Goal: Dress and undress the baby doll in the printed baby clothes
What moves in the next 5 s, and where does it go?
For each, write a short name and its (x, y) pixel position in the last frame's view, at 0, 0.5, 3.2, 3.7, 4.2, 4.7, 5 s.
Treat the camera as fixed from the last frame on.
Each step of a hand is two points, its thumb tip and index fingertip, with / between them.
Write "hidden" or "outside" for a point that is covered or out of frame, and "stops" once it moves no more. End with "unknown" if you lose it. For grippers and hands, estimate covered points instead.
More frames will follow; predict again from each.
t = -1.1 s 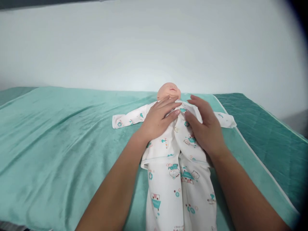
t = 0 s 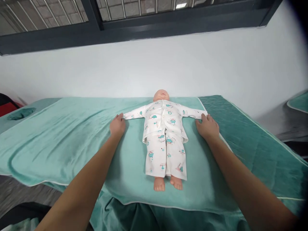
bundle of cream baby clothes: hidden hidden outside outside (115, 204) (173, 169) (239, 123)
left hand: (123, 120)/(123, 114) (140, 136)/(142, 126) outside unknown
right hand: (198, 120)/(202, 114) (187, 146)/(189, 135) unknown

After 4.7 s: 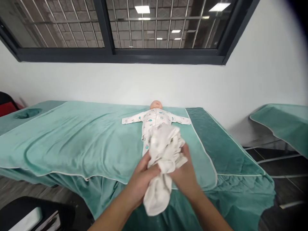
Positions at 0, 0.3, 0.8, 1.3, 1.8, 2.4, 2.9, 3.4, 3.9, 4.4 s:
bundle of cream baby clothes: (163, 160) (210, 128) (204, 140) (204, 140) (204, 140) (209, 144) stops
left hand: (159, 162)/(159, 146) (159, 173)/(163, 164) (155, 168)/(156, 155) (161, 160)/(164, 154) (148, 167)/(151, 156) (155, 109)/(158, 106) (154, 109)/(159, 107) (155, 109)/(159, 107) (157, 108)/(160, 110) (155, 111)/(158, 111)
right hand: (160, 164)/(173, 138) (208, 133)/(222, 118) (200, 145)/(211, 137) (201, 146)/(211, 138) (203, 147)/(212, 139) (161, 108)/(161, 107) (157, 108)/(158, 109) (158, 108)/(159, 110) (159, 106)/(160, 109) (157, 113)/(159, 112)

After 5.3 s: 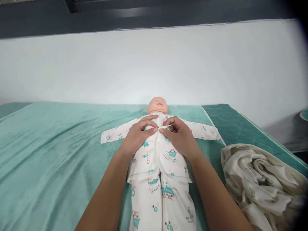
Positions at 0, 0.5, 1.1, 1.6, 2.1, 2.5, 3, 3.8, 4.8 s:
printed baby shirt: (159, 146) (160, 147) (159, 151) (159, 152) (185, 136) (179, 134) (131, 151) (130, 148) (136, 152)
baby doll: (160, 153) (160, 153) (160, 153) (160, 153) (160, 153) (160, 153) (160, 153) (159, 150) (168, 154)
left hand: (157, 128)/(158, 130) (160, 128)/(161, 126) (158, 152)/(159, 149) (160, 145)/(158, 147) (119, 116)/(118, 118) (139, 120)/(140, 117) (130, 123)/(138, 112) (124, 130)/(129, 124) (124, 131)/(127, 124)
right hand: (161, 130)/(165, 128) (162, 130)/(163, 128) (164, 132)/(161, 132) (163, 138)/(160, 136) unknown

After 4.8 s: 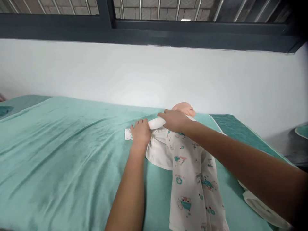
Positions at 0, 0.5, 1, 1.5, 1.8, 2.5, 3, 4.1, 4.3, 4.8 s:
printed baby shirt: (156, 148) (158, 148) (158, 150) (209, 147) (209, 146) (207, 145) (201, 140) (209, 140) stops
printed baby pants: (195, 180) (195, 180) (195, 180) (195, 180) (195, 180) (195, 180) (195, 180) (181, 161) (181, 163) (183, 169)
baby doll: (188, 151) (182, 144) (182, 144) (182, 145) (178, 144) (173, 143) (170, 138) (175, 143) stops
left hand: (147, 128)/(149, 122) (154, 126)/(154, 121) (172, 122)/(178, 118) (199, 127)/(196, 128) (198, 125)/(196, 125) (194, 129)/(196, 127) (189, 116)/(190, 115) (167, 119)/(168, 117) (173, 123)/(170, 120) (177, 126)/(174, 129)
right hand: (166, 123)/(161, 119) (191, 119)/(189, 118) (202, 125)/(196, 119) (202, 124)/(198, 125) (207, 123)/(202, 121) (207, 121)/(202, 125) (211, 121)/(205, 123) (180, 123)/(178, 116) (179, 125)/(179, 118) (182, 123)/(182, 128)

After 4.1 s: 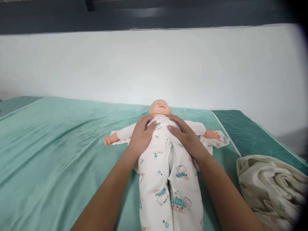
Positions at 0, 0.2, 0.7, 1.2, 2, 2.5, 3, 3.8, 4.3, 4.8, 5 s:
printed baby pants: (168, 176) (169, 178) (170, 187) (172, 200) (175, 218) (174, 219) (171, 216) (172, 193) (172, 199) (173, 205) (175, 211)
left hand: (154, 122)/(156, 119) (160, 127)/(158, 123) (163, 132)/(161, 135) (151, 134)/(149, 146) (150, 175)/(148, 174) (149, 174)/(148, 173) (146, 168)/(147, 166) (153, 148)/(152, 148) (153, 148)/(152, 148) (152, 164)/(152, 166) (153, 194)/(151, 192)
right hand: (169, 127)/(168, 118) (168, 129)/(169, 120) (171, 128)/(171, 133) (184, 136)/(182, 147) (194, 144)/(189, 152) (191, 157)/(191, 161) (182, 157)/(183, 154) (186, 143)/(185, 148) (194, 169)/(198, 182) (192, 168)/(193, 175) (191, 167)/(193, 176)

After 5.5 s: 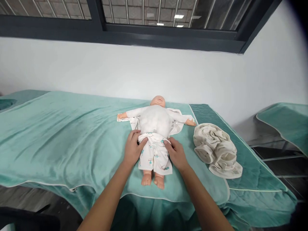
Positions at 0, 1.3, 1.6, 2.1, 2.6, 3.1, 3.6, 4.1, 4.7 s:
printed baby pants: (154, 153) (156, 145) (155, 146) (156, 145) (156, 149) (155, 158) (141, 188) hidden hidden
left hand: (146, 137)/(144, 138) (149, 142)/(147, 143) (148, 142)/(146, 141) (148, 147)/(147, 145) (154, 169)/(147, 147) (147, 168)/(142, 161) (123, 172)/(126, 147) unknown
right hand: (164, 141)/(168, 147) (162, 134)/(166, 137) (164, 146)/(165, 145) (163, 144)/(166, 141) (161, 151)/(163, 149) (160, 165)/(165, 160) (179, 168)/(155, 164) unknown

